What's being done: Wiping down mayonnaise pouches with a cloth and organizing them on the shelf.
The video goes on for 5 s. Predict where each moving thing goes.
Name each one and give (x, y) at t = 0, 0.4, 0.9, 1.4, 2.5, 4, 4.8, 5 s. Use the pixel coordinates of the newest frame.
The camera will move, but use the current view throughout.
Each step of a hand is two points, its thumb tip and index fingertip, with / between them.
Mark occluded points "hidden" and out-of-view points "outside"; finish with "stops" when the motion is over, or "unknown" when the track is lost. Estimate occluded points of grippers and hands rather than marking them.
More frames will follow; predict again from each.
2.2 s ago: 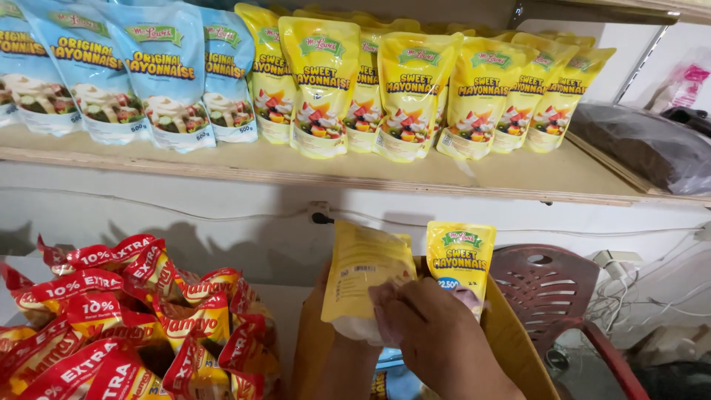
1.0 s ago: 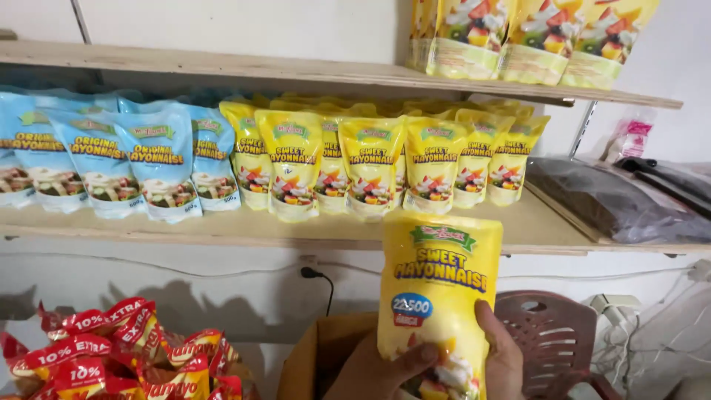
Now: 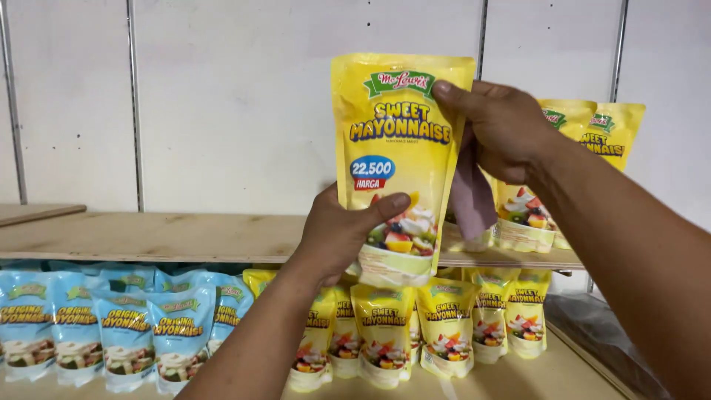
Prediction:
yellow sweet mayonnaise pouch: (398, 169) (394, 150) (377, 156) (365, 149) stops
pink cloth: (471, 194) (496, 169) (411, 169) (333, 216) (341, 238) (334, 234) stops
left hand: (402, 198)/(392, 186) (398, 176)/(392, 165) (389, 183)/(388, 170) (309, 229)/(316, 208) (318, 216)/(317, 219) (311, 214)/(307, 214) stops
right hand: (443, 84)/(435, 106) (427, 83)/(454, 103) (418, 123)/(415, 107) (343, 222)/(358, 184) (349, 216)/(360, 137) (347, 204)/(359, 133) (358, 201)/(362, 135) (356, 202)/(363, 137)

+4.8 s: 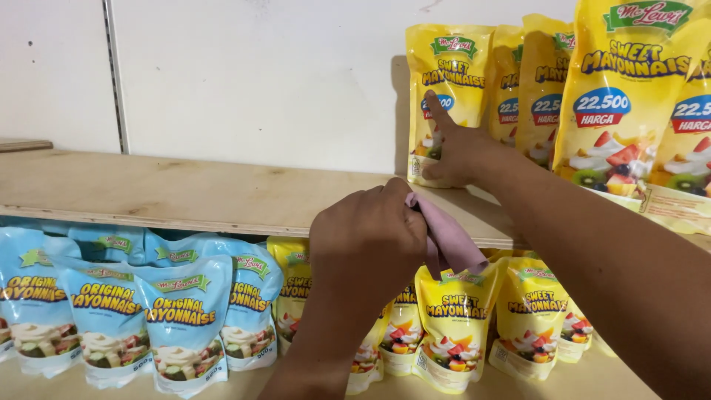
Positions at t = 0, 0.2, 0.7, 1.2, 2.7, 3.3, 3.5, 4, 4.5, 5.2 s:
yellow sweet mayonnaise pouch: (448, 106) (448, 107) (448, 105) (449, 106) (500, 169) hidden hidden hidden hidden hidden
pink cloth: (447, 236) (448, 237) (445, 233) (446, 232) outside outside outside outside outside hidden
left hand: (410, 201)/(403, 204) (409, 200)/(403, 204) (409, 199)/(401, 206) (408, 197)/(402, 207) outside outside outside outside outside outside
right hand: (428, 177)/(439, 89) (424, 179)/(440, 91) (426, 178)/(446, 89) (432, 181)/(440, 98) outside outside outside outside outside outside

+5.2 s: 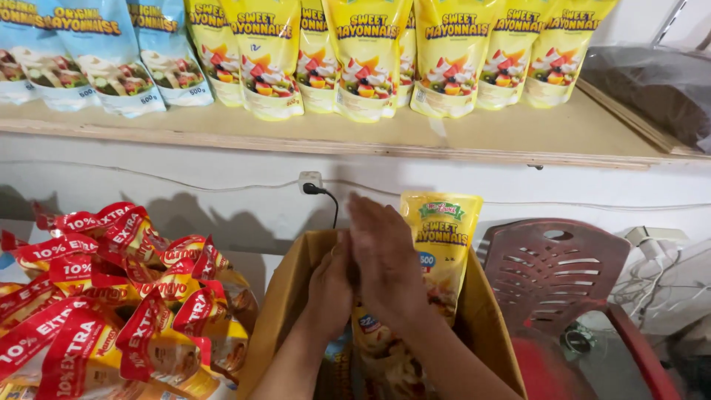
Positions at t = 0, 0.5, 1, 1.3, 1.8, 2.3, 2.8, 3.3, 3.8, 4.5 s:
yellow sweet mayonnaise pouch: (380, 324) (366, 309) (356, 283) (348, 296) (368, 283) (423, 265) (338, 222) (368, 236) (335, 223) (379, 253)
pink cloth: hidden hidden hidden (365, 241) (408, 226) (492, 208) (394, 245) (456, 184) (398, 241) (432, 222)
left hand: (338, 238)/(362, 237) (345, 245)/(357, 224) (305, 224)/(347, 205) (298, 227)/(340, 216) (310, 204)/(364, 196) (421, 324)/(431, 295) (337, 246)/(343, 235) (362, 263)/(361, 242) (334, 243)/(336, 231) (379, 282)/(380, 254)
right hand: (367, 231)/(357, 208) (386, 238)/(377, 210) (378, 236)/(375, 209) (345, 262)/(327, 236) (401, 230)/(392, 213) (478, 197)/(470, 188) (398, 253)/(397, 201) (453, 186)/(458, 174) (397, 244)/(394, 232) (436, 220)/(437, 201)

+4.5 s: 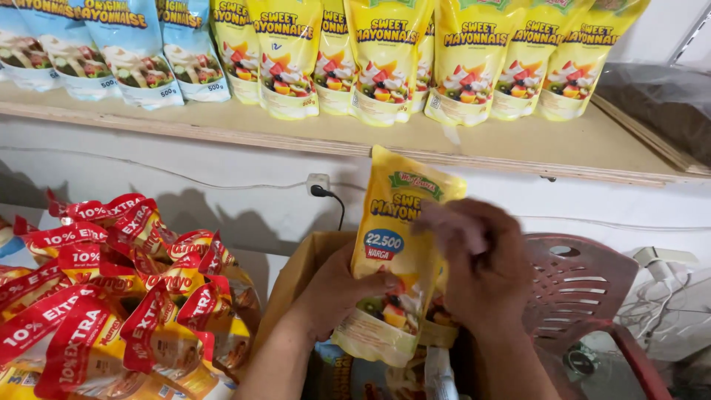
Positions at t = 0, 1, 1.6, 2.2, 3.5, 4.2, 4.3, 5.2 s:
yellow sweet mayonnaise pouch: (396, 256) (382, 240) (337, 242) (327, 235) (309, 261) (328, 253) (323, 262) (319, 269)
pink cloth: (455, 228) (397, 221) (363, 254) (391, 265) (311, 302) (369, 222) (369, 230) (388, 199)
left hand: (395, 285)/(396, 258) (369, 262)/(379, 248) (325, 224)/(353, 219) (291, 222)/(333, 209) (300, 233)/(346, 231) (290, 232)/(333, 222) (287, 229)/(333, 219) (289, 256)/(331, 249)
right hand: (459, 226)/(462, 207) (399, 248)/(385, 222) (384, 251)/(381, 238) (399, 261)/(408, 252) (320, 333)/(325, 324) (357, 259)/(381, 211) (359, 262)/(396, 211) (394, 220)/(391, 202)

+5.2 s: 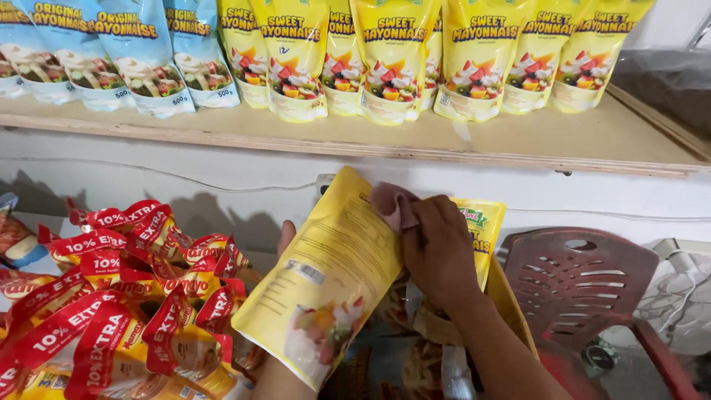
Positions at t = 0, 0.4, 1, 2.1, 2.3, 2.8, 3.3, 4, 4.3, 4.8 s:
yellow sweet mayonnaise pouch: (329, 278) (331, 286) (354, 302) (402, 273) (434, 268) (445, 258) outside outside outside outside
pink cloth: (396, 206) (337, 253) (380, 226) hidden hidden hidden outside outside outside outside
left hand: (297, 266)/(340, 257) (310, 279)/(337, 266) (331, 268)/(349, 251) (385, 251)/(329, 210) (426, 298)/(425, 275) unknown
right hand: (403, 227)/(400, 209) (362, 270)/(345, 251) (404, 235)/(389, 217) (446, 229)/(401, 231) (489, 226)/(431, 225) (520, 203)/(477, 205) outside outside outside outside

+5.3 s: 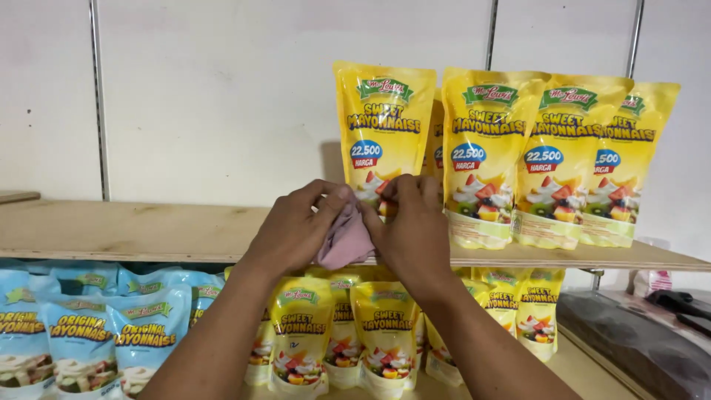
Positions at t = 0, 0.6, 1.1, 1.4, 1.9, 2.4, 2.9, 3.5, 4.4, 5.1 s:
yellow sweet mayonnaise pouch: (382, 151) (372, 148) (358, 153) (370, 152) (364, 149) (357, 149) (359, 145) (361, 148) (354, 150) (347, 147)
pink cloth: (347, 233) (335, 236) (341, 239) (345, 240) (345, 250) (349, 249) (349, 246) (352, 249) (353, 248) (347, 254)
left hand: (342, 192)/(334, 200) (299, 198)/(296, 221) (296, 200)/(294, 220) (308, 208)/(297, 218) (313, 228)/(337, 212) (311, 235)/(326, 220) (312, 228)/(320, 226) (314, 225)/(319, 224) (315, 227)/(317, 227) (308, 231)/(312, 224)
right hand: (363, 206)/(387, 194) (346, 208)/(384, 185) (344, 198)/(378, 178) (337, 195)/(370, 168) (352, 206)/(351, 189) (382, 167)/(371, 168) (391, 162)/(387, 166) (389, 176)/(385, 173) (375, 183)/(401, 154) (323, 208)/(382, 137)

